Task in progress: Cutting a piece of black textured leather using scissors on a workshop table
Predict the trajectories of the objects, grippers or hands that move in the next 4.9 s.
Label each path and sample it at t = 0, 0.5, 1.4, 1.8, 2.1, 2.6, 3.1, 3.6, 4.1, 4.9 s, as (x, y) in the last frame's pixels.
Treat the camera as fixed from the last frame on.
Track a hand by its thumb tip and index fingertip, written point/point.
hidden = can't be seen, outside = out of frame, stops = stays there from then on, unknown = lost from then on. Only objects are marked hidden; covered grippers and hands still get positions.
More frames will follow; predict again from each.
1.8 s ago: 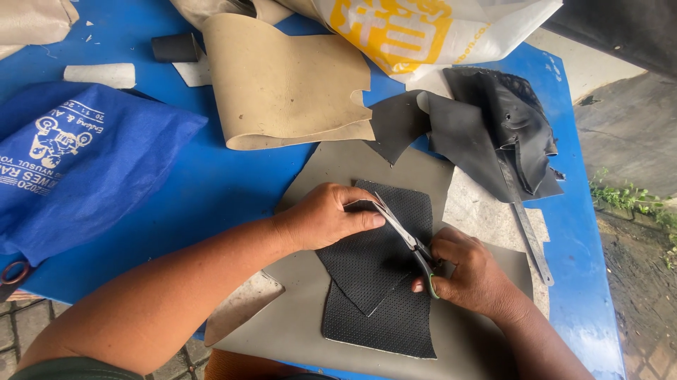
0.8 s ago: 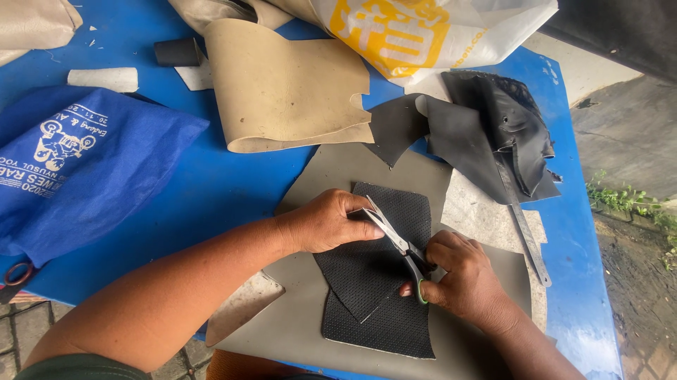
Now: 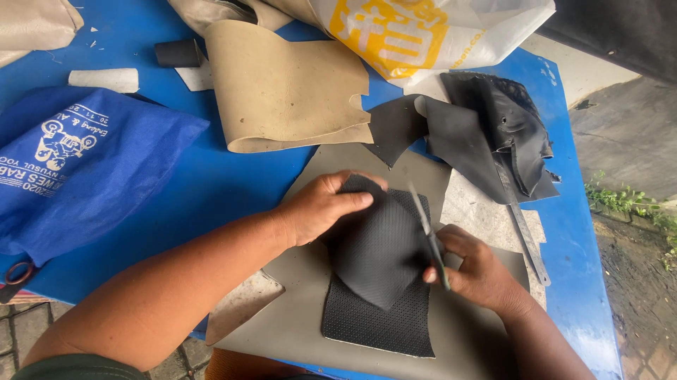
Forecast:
scissors with black and green handles: (428, 233) (442, 213) (429, 239) (418, 239) (424, 236) (408, 242) (408, 240) (404, 239) (407, 239) (414, 244)
black perforated leather piece: (374, 245) (360, 270) (347, 253) (345, 257) (348, 258) (345, 273) stops
left hand: (370, 199)/(384, 189) (366, 211)/(358, 189) (368, 211)/(376, 202) (370, 218)/(377, 208) (373, 211)/(380, 208) (382, 231)/(390, 227) (380, 221)/(382, 226) (380, 222)/(387, 223) (384, 223)/(364, 234) (378, 226)/(382, 219)
right hand: (427, 277)/(436, 257) (429, 253)/(440, 249) (441, 284)/(452, 271) (434, 282)/(452, 272) (429, 277)/(457, 269) (415, 283)/(440, 268) (416, 286)/(441, 266) (408, 284)/(438, 266) (409, 280)/(443, 271) (425, 288)/(450, 275)

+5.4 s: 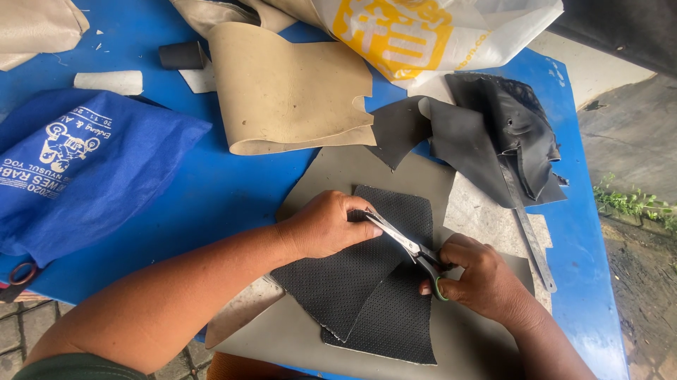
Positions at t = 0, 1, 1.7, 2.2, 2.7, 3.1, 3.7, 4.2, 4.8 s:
scissors with black and green handles: (413, 249) (419, 247) (414, 244) (408, 242) (439, 222) (430, 226) (424, 230) (419, 236) (413, 241)
black perforated leather piece: (338, 272) (339, 270) (341, 274) (342, 277) (367, 258) (354, 265) (347, 278) (338, 278) (363, 261)
left hand: (378, 230)/(377, 228) (376, 224)/(378, 220) (377, 226)/(382, 223) (381, 236)/(380, 233) (369, 213)/(381, 189) (350, 229)/(348, 228) (339, 244)/(332, 235) (351, 242)/(335, 238) (371, 217)/(377, 211)
right hand: (426, 288)/(457, 275) (434, 287)/(462, 274) (425, 288)/(451, 276) (423, 279)/(449, 271) (428, 264)/(442, 255) (426, 267)/(447, 264) (421, 273)/(441, 264) (420, 281)/(440, 264) (416, 289)/(439, 266)

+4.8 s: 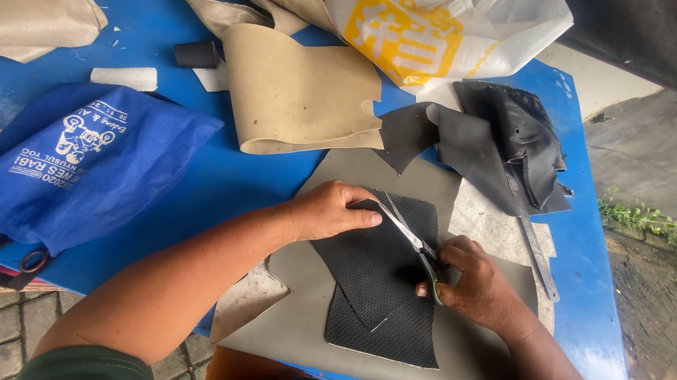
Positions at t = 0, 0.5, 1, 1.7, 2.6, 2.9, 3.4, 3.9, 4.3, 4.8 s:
scissors with black and green handles: (418, 245) (417, 245) (416, 246) (418, 246) (422, 243) (415, 246) (426, 238) (448, 228) (429, 243) (414, 249)
black perforated leather piece: (368, 262) (372, 262) (371, 264) (371, 263) (374, 267) (374, 268) (374, 269) (362, 277) (339, 253) (347, 259)
left hand: (378, 219)/(383, 214) (381, 216)/(389, 210) (381, 216)/(385, 213) (382, 218)/(392, 214) (380, 214)/(388, 214) (381, 217)/(364, 224) (377, 215)/(388, 213) (384, 262)/(401, 234) (366, 231)/(366, 220) (383, 226)/(385, 222)
right hand: (419, 293)/(443, 270) (417, 287)/(446, 274) (419, 287)/(445, 275) (417, 293)/(443, 275) (421, 288)/(448, 277) (415, 288)/(446, 280) (421, 280)/(446, 277) (430, 269)/(449, 251) (429, 290)/(446, 273) (412, 297)/(437, 278)

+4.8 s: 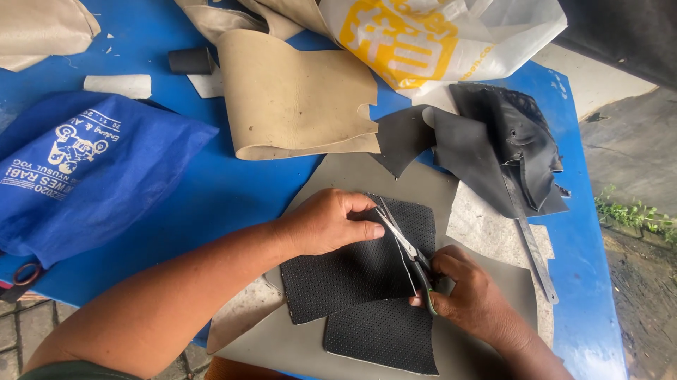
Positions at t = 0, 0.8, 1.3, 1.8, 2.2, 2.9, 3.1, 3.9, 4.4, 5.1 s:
scissors with black and green handles: (411, 253) (410, 251) (408, 254) (408, 254) (404, 255) (420, 251) (416, 253) (414, 257) (417, 253) (436, 237)
black perforated leather piece: (345, 266) (349, 271) (348, 273) (345, 273) (344, 272) (347, 272) (344, 274) (344, 279) (344, 273) (359, 262)
left hand: (380, 232)/(382, 227) (379, 223)/(379, 227) (385, 230)/(387, 230) (383, 225)/(362, 231) (384, 233)/(381, 238) (382, 222)/(350, 229) (384, 250)/(390, 230) (384, 238)/(390, 230) (383, 233)/(389, 230) (372, 208)/(373, 217)
right hand: (411, 302)/(435, 282) (415, 293)/(444, 288) (406, 300)/(433, 290) (407, 302)/(428, 286) (405, 305)/(430, 287) (416, 297)/(435, 286) (417, 300)/(439, 286) (421, 307)/(442, 288) (422, 296)/(454, 288) (429, 281)/(446, 277)

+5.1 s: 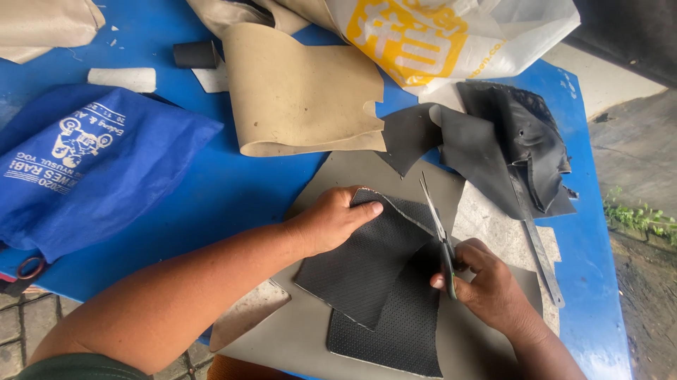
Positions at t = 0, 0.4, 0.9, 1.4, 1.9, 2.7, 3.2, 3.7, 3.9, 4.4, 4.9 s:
scissors with black and green handles: (442, 236) (454, 238) (433, 255) (442, 236) (430, 241) (433, 245) (418, 251) (420, 249) (419, 251) stops
black perforated leather piece: (364, 260) (389, 274) (383, 286) (378, 235) (385, 252) (376, 263) (377, 265) (377, 267) stops
left hand: (378, 205)/(378, 215) (375, 192)/(414, 220) (380, 263)/(385, 230) (375, 207)/(376, 188) (384, 227)/(379, 211) (354, 227)/(383, 213) (389, 229)/(397, 218) (390, 228)/(398, 219) (392, 229)/(398, 221) (390, 228)/(395, 222) (391, 235)/(399, 228)
right hand: (434, 281)/(451, 276) (435, 280)/(439, 247) (427, 301)/(421, 256) (437, 280)/(455, 263) (431, 285)/(452, 263) (434, 290)/(454, 269) (424, 297)/(448, 275) (421, 291)/(449, 277) (421, 295)/(448, 277) (420, 290)/(453, 280) (417, 289)/(452, 282)

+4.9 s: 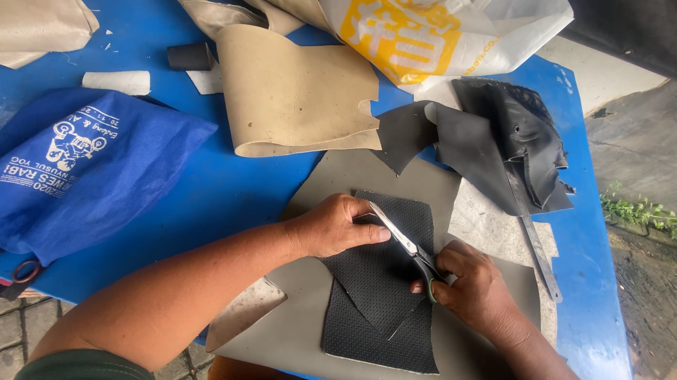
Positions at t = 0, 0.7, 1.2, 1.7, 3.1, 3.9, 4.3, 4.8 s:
scissors with black and green handles: (410, 248) (411, 249) (409, 251) (428, 244) (410, 249) (410, 249) (442, 230) (443, 244)
black perforated leather piece: (374, 271) (375, 272) (374, 278) (370, 281) (370, 282) (371, 288) (366, 287) (362, 271)
left hand: (385, 234)/(393, 228) (382, 227)/(390, 225) (385, 234)/(393, 231) (376, 246)/(380, 230) (385, 242)/(391, 236) (380, 247)/(389, 245) (385, 272)/(392, 240) (370, 231)/(385, 219)
right hand: (414, 288)/(448, 280) (411, 296)/(442, 279) (406, 298)/(439, 279) (427, 291)/(448, 277) (416, 285)/(452, 277) (423, 281)/(448, 273) (427, 267)/(450, 257) (442, 289)/(451, 273)

